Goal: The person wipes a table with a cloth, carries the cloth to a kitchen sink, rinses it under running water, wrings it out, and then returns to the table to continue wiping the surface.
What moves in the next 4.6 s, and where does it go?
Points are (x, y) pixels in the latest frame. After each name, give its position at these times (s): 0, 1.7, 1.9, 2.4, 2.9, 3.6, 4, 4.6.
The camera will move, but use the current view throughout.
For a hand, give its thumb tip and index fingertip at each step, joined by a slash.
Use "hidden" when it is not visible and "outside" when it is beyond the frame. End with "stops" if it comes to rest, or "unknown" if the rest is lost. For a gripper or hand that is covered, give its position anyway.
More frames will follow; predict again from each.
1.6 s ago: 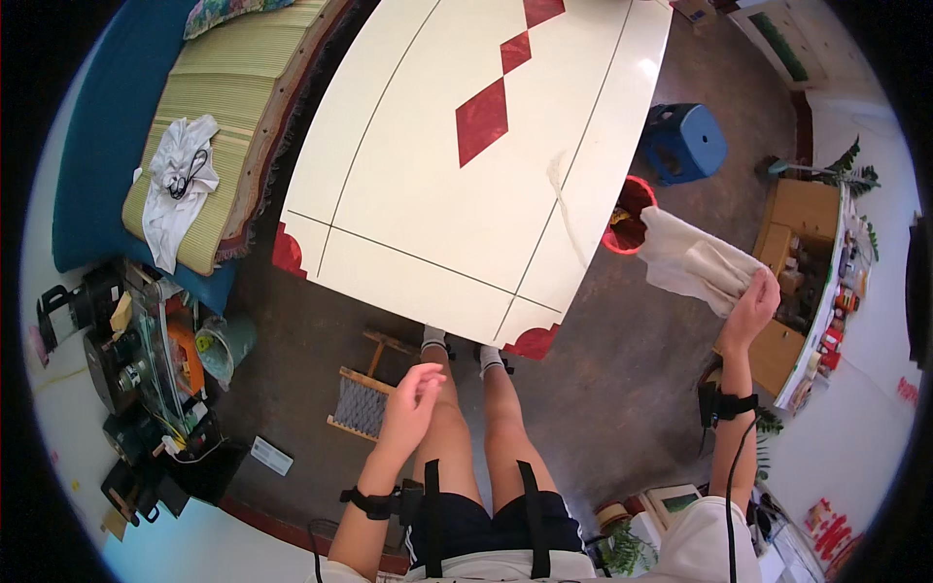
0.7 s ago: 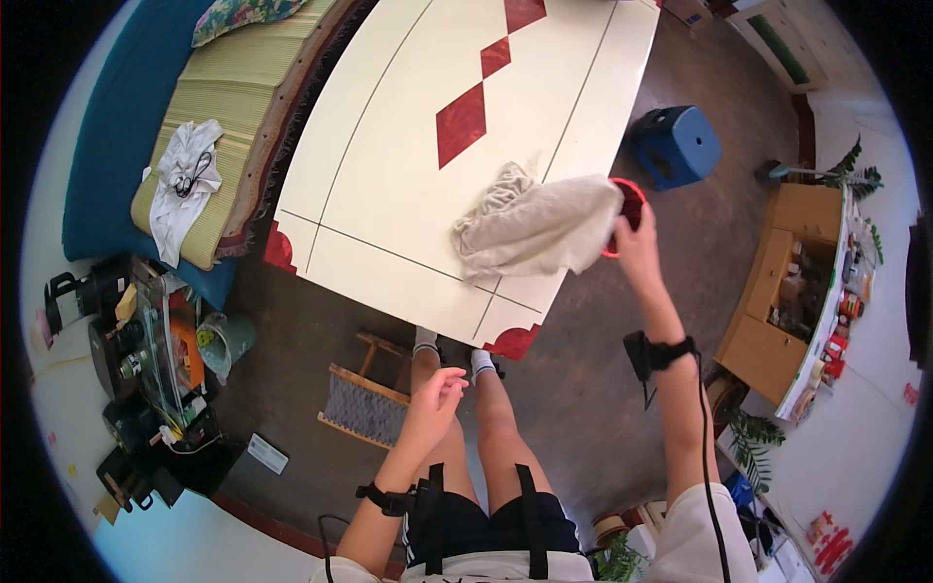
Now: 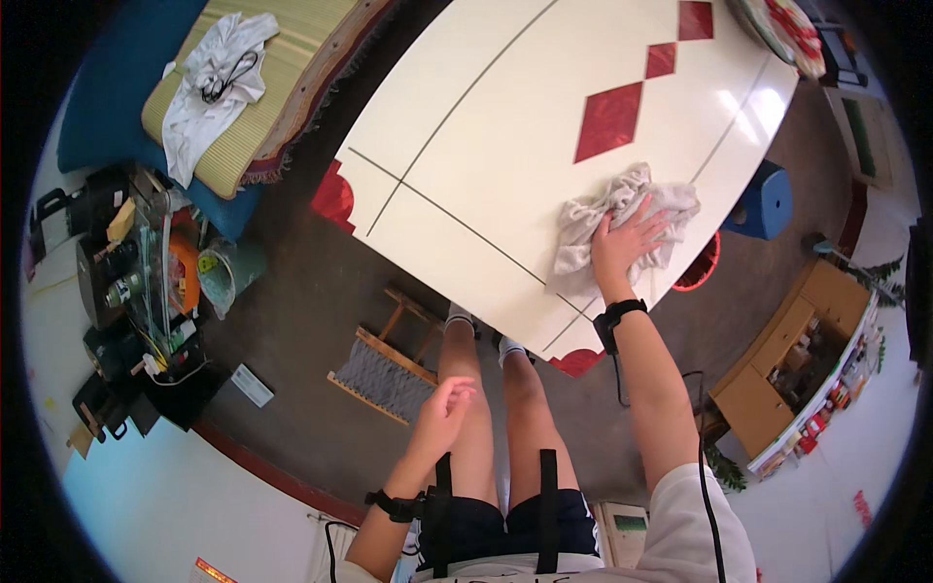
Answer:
white cleaning cloth: (624, 222) (599, 355) (672, 363) (472, 315) (467, 306) (552, 343) (570, 320) (728, 298)
left hand: (467, 394)/(470, 382) (472, 420)/(475, 407) (474, 419)/(477, 406) (471, 418)/(474, 404) (473, 416)/(476, 403) (496, 422)/(499, 407) (511, 420)/(513, 405) (523, 421)/(524, 408)
right hand: (604, 214)/(649, 196) (619, 377)/(618, 359) (673, 381)/(679, 371) (479, 359)/(475, 341) (494, 325)/(497, 308) (532, 364)/(566, 350) (560, 334)/(590, 319) (727, 308)/(738, 300)

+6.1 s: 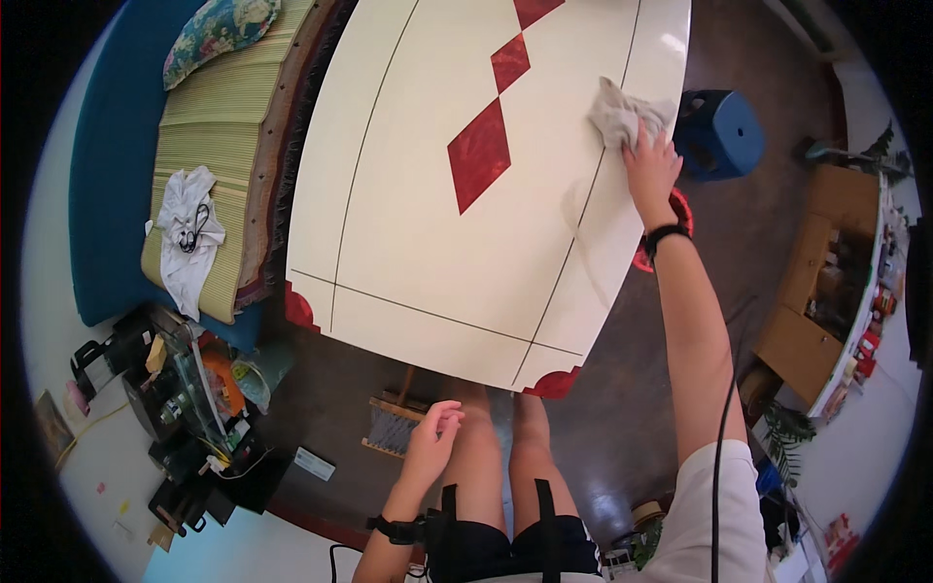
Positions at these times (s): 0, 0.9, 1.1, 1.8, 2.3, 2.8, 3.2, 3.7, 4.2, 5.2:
white cleaning cloth: (625, 117) (465, 354) (512, 357) (621, 375) (434, 467) (363, 576) (334, 575) outside (249, 572) (164, 509)
left hand: (456, 418)/(457, 407) (425, 447)/(425, 433) (423, 471)/(422, 459) (425, 570)/(419, 559) outside outside outside outside (254, 571)/(252, 567) (174, 509)/(175, 506)
right hand: (621, 149)/(637, 120) (498, 377)/(474, 363) (549, 376)/(523, 364) (621, 378)/(638, 348) (416, 473)/(404, 460) (340, 579)/(338, 575) (323, 575)/(318, 572) outside/(282, 582) (246, 575)/(244, 573) (159, 514)/(158, 512)

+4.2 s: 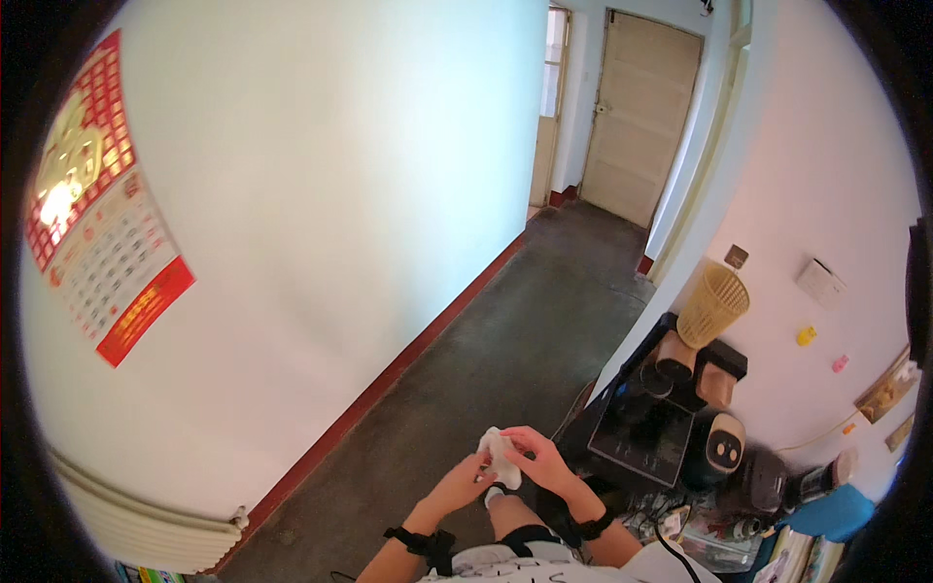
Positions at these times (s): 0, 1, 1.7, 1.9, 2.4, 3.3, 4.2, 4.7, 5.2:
white cleaning cloth: (500, 456) (585, 212) (595, 177) (593, 166) (574, 143) (490, 136) (397, 132) (403, 132) (419, 136)
left hand: (500, 477)/(496, 461) (569, 230)/(566, 233) (584, 172)/(580, 174) (582, 162)/(579, 164) (565, 138)/(563, 139) (483, 133)/(481, 139) (399, 132)/(397, 134) (394, 131)/(393, 132) (403, 130)/(402, 132)
right hand: (509, 451)/(504, 433) (604, 205)/(602, 203) (611, 176)/(610, 176) (607, 165)/(606, 165) (583, 141)/(582, 141) (487, 132)/(484, 131) (427, 127)/(426, 129) (440, 123)/(438, 125) (460, 134)/(458, 136)

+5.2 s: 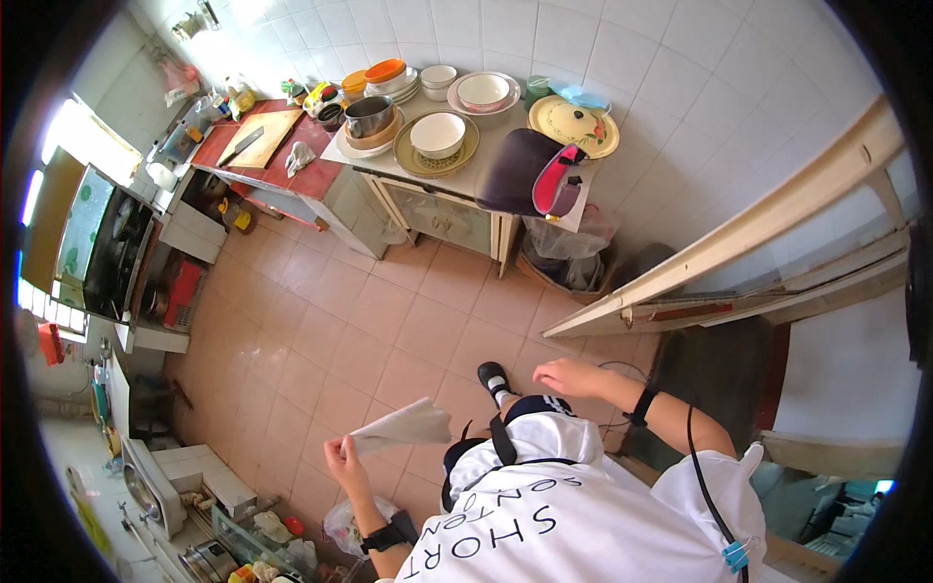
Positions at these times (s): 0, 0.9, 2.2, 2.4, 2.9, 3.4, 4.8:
white cleaning cloth: (404, 426) hidden (176, 394) (161, 401) (154, 414) (129, 443) (166, 492)
left hand: (346, 436)/(346, 445) (342, 493)/(341, 497) (159, 375)/(166, 375) (159, 381)/(163, 383) (141, 400)/(144, 399) (118, 450)/(121, 457) (160, 481)/(164, 490)
right hand: (543, 382)/(535, 380) (258, 515)/(258, 516) (115, 405)/(116, 405) (112, 416)/(113, 420) (119, 440)/(119, 442) (137, 440)/(137, 445) (170, 481)/(175, 491)

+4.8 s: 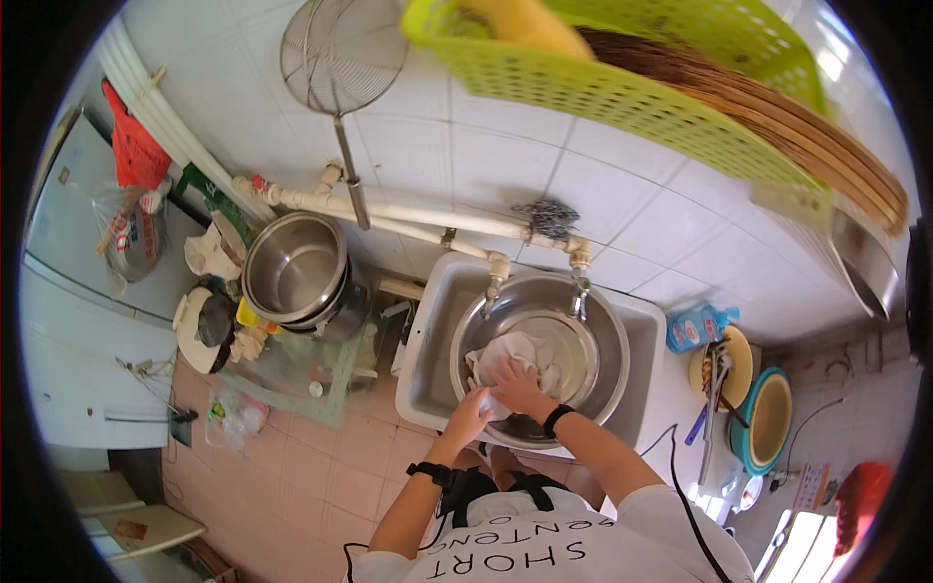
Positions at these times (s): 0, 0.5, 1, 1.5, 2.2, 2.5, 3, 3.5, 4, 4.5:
white cleaning cloth: (509, 364) (519, 357) (505, 378) (530, 364) (505, 368) (517, 375) (505, 364) (516, 374) (520, 364) (549, 390)
left hand: (492, 410)/(489, 387) (490, 413)/(490, 391) (489, 401)/(485, 381) (492, 392)/(490, 379) (491, 395)/(491, 383) (494, 395)/(494, 383) (493, 396)/(494, 384) (493, 396)/(494, 385) (508, 391)/(492, 366) (551, 386)/(548, 374)
right hand: (496, 395)/(491, 371) (503, 369)/(511, 362) (515, 366)/(528, 367) (543, 370)/(550, 361) (503, 359)/(509, 341) (516, 352)/(524, 344) (501, 376)/(499, 346) (508, 338)/(521, 344) (545, 370)/(547, 363) (564, 378)/(563, 375)

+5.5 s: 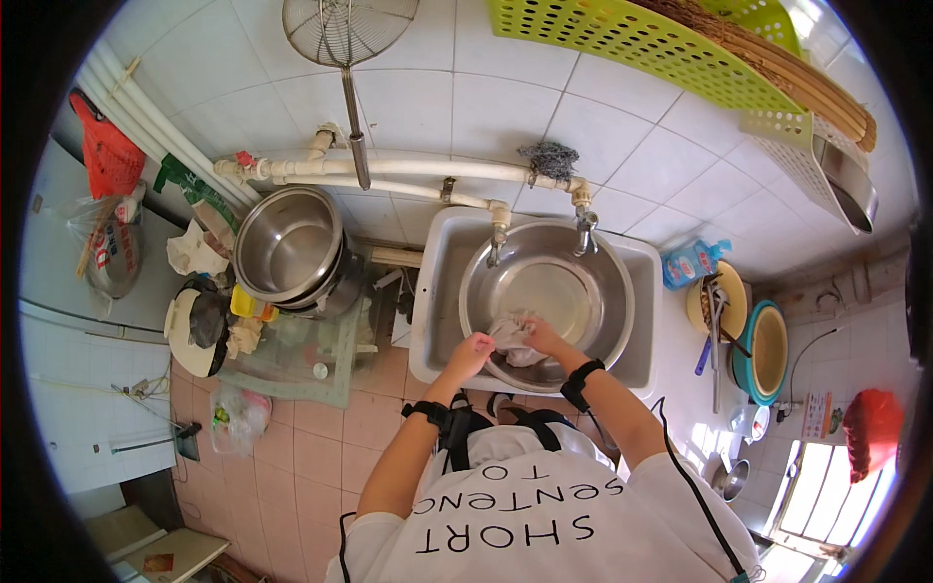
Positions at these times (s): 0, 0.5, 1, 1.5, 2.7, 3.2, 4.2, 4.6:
white cleaning cloth: (515, 337) (536, 327) (576, 300) (546, 312) (512, 304) (521, 318) (514, 315) (509, 322)
left hand: (491, 344)/(491, 342) (536, 319)/(537, 295) (558, 300)/(551, 285) (516, 293)/(514, 284) (493, 338)/(495, 327) stops
right hand: (522, 338)/(519, 322) (551, 325)/(552, 322) (622, 287)/(617, 276) (571, 296)/(574, 288) (516, 291)/(526, 291) (529, 344)/(529, 305) (529, 327)/(527, 299) (514, 308)/(515, 289)

